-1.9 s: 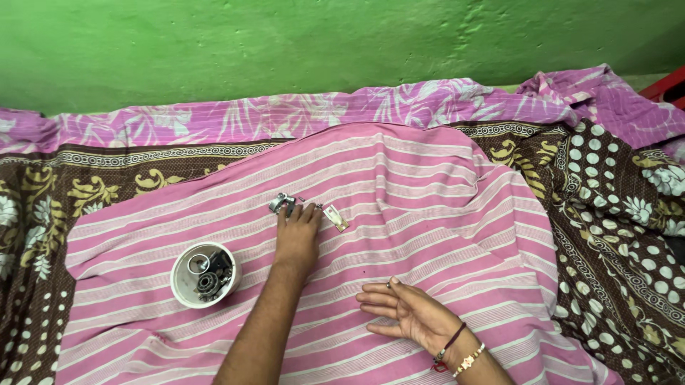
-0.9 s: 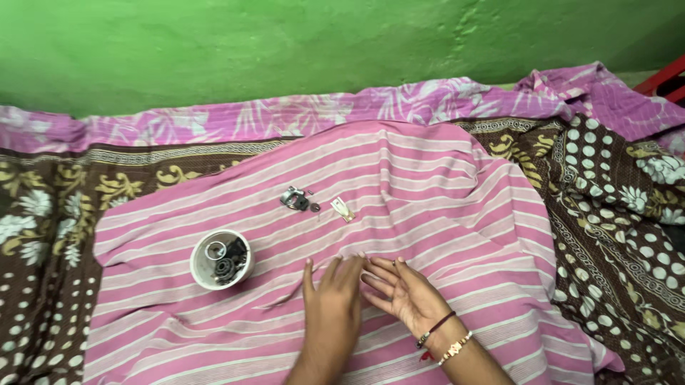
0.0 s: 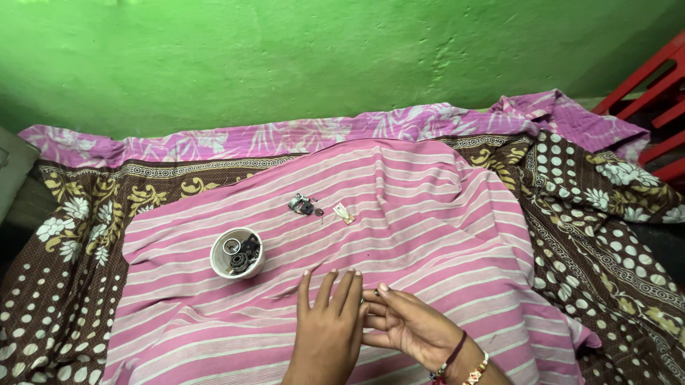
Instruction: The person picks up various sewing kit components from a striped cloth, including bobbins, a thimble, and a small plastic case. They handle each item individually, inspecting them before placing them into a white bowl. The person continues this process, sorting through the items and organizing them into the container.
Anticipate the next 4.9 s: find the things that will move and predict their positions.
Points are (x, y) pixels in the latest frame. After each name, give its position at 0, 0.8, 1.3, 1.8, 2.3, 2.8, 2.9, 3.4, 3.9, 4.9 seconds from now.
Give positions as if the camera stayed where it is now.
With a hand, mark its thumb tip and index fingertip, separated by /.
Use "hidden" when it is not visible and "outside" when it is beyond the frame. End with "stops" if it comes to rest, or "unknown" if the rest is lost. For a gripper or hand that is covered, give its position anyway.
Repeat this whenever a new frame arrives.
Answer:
short metal bolt: hidden (368, 310) (371, 314) (372, 323) (370, 303) (374, 307) (374, 308) (370, 304) (385, 297) hidden
left hand: (365, 306)/(357, 273) (365, 317)/(353, 286) (362, 323)/(355, 287) (358, 324)/(364, 295) (363, 309)/(364, 279) (360, 308)/(368, 285) (361, 310)/(368, 285) (365, 314)/(365, 280) (341, 298)/(348, 279) (261, 254)/(258, 248)
right hand: (383, 287)/(358, 295) (380, 306)/(358, 324) (375, 322)/(356, 307) (373, 331)/(366, 314) (373, 311)/(362, 298) (374, 317)/(365, 302) (373, 317)/(363, 303) (375, 316)/(354, 312) (379, 303)/(364, 288) (385, 263)/(375, 259)

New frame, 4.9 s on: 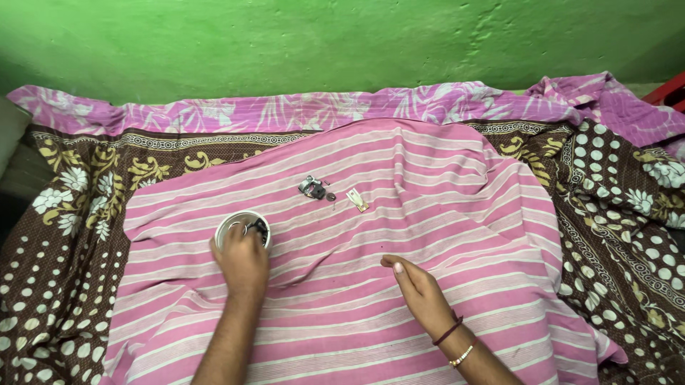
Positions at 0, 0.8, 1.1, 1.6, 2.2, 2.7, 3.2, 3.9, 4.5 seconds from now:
short metal bolt: hidden hidden hidden hidden hidden hidden (404, 322) (398, 350) (397, 334)
left hand: (261, 243)/(257, 236) (331, 203)/(330, 188) (329, 203)/(328, 185) (350, 234)/(356, 217) (374, 310)/(374, 273) (366, 314)/(359, 290) (367, 327)/(370, 301) (382, 349)/(394, 317) (391, 347)/(402, 310)
right hand: (396, 265)/(384, 258) (397, 271)/(382, 264) (397, 275)/(382, 268) (411, 249)/(392, 247) (417, 276)/(381, 271) (406, 310)/(370, 305) (398, 331)/(377, 304) (399, 364)/(386, 333) (400, 331)/(381, 352)

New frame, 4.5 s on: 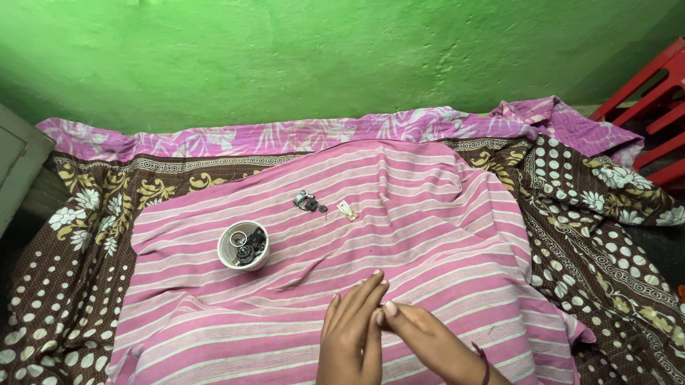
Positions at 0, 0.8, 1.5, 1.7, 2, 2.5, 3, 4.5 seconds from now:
short metal bolt: (382, 306) (385, 313) (385, 317) (385, 317) (383, 319) (387, 322) (373, 306) (363, 295)
small metal nut: hidden (380, 314) hidden hidden hidden hidden (369, 308) (360, 298)
left hand: (376, 312)/(384, 283) (374, 321)/(382, 294) (379, 325)/(380, 298) (379, 325)/(377, 296) (380, 326)/(378, 298) (385, 329)/(385, 296) (370, 314)/(367, 283) (363, 305)/(356, 275)
right hand: (384, 304)/(370, 328) (397, 303)/(361, 328) (397, 305)/(371, 328) (395, 305)/(368, 325) (392, 316)/(366, 335) (395, 306)/(363, 321) (408, 306)/(366, 311) (420, 299)/(377, 292)

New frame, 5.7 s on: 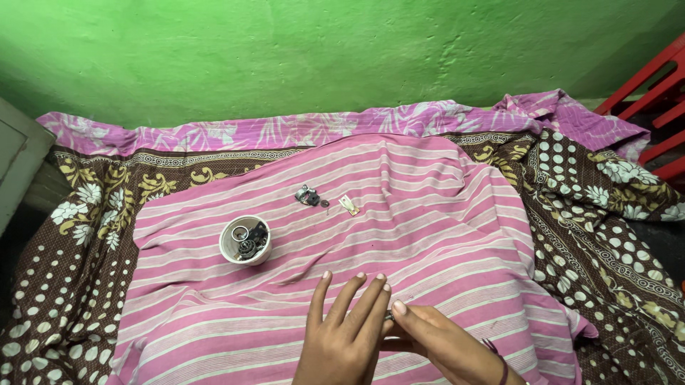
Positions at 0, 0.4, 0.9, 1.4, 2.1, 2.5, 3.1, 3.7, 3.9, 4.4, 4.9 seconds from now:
short metal bolt: (389, 315) (386, 314) (387, 314) (389, 320) (385, 310) (391, 322) (392, 320) (387, 313) (386, 312) (376, 306) (247, 243)
small metal nut: hidden hidden hidden hidden hidden hidden (386, 319) (383, 313) (381, 312) (373, 306) hidden
left hand: (391, 322)/(385, 287) (387, 323)/(378, 286) (381, 321)/(382, 285) (386, 327)/(389, 293) (381, 317)/(387, 284) (384, 328)/(393, 295) (381, 323)/(392, 292) (379, 318)/(393, 293) (378, 318)/(391, 291) (367, 313)/(368, 282) (247, 250)/(244, 246)
right hand: (397, 304)/(368, 327) (396, 308)/(365, 331) (399, 303)/(365, 315) (395, 322)/(369, 339) (395, 307)/(366, 325) (396, 330)/(367, 336) (397, 333)/(381, 316) (396, 322)/(369, 330) (401, 318)/(374, 327) (384, 302)/(356, 320) (395, 263)/(388, 252)

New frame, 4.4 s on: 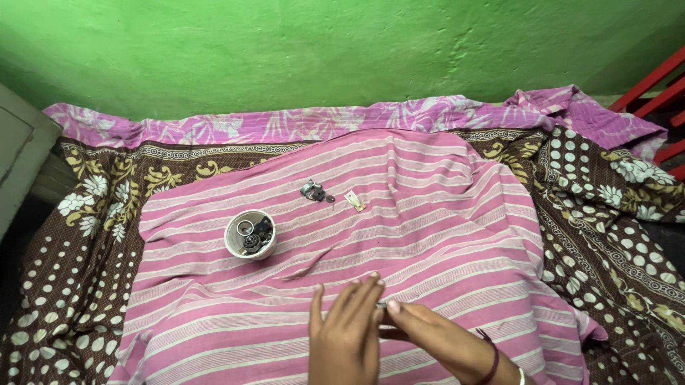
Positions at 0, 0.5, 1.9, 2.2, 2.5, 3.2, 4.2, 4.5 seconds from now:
short metal bolt: (382, 305) (252, 237) hidden hidden hidden hidden hidden hidden
left hand: (373, 311)/(375, 280) (251, 244)/(249, 239) (337, 228)/(342, 206) (334, 226)/(338, 202) (345, 218)/(345, 206) (378, 282)/(392, 264) (394, 293)/(388, 265) (372, 281)/(378, 256)
right hand: (391, 301)/(362, 317) (402, 261)/(394, 248) (392, 261)/(382, 252) (392, 262)/(382, 253) (394, 259)/(384, 250) (396, 268)/(375, 261) (395, 295)/(387, 286) (396, 283)/(383, 268)

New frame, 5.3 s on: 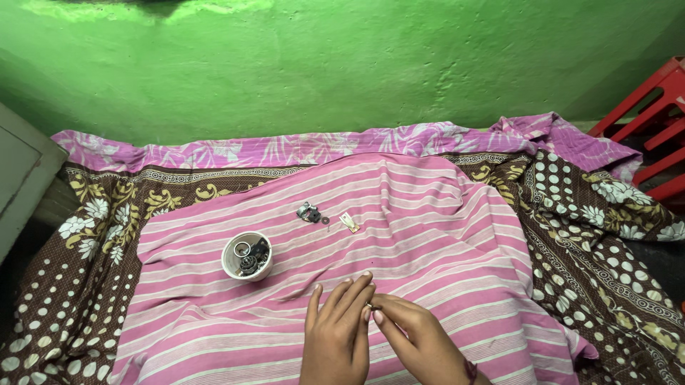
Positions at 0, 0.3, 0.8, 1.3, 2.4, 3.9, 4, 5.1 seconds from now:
thin silver screw: (369, 306) (371, 305) (349, 297) (250, 262) hidden hidden hidden hidden
slim metal pin: hidden hidden hidden hidden (312, 230) (312, 230) (312, 230) (390, 289)
left hand: (364, 312)/(371, 287) (365, 311)/(368, 284) (345, 304)/(345, 282) (249, 273)/(249, 265) (318, 268)/(316, 250) (312, 260)/(316, 230) (311, 261)/(316, 231) (380, 306)/(370, 271)
right hand: (378, 318)/(369, 301) (378, 316)/(368, 298) (376, 313)/(363, 302) (393, 301)/(383, 291) (384, 285)/(376, 277) (384, 287)/(376, 280) (384, 287)/(376, 280) (407, 264)/(373, 274)

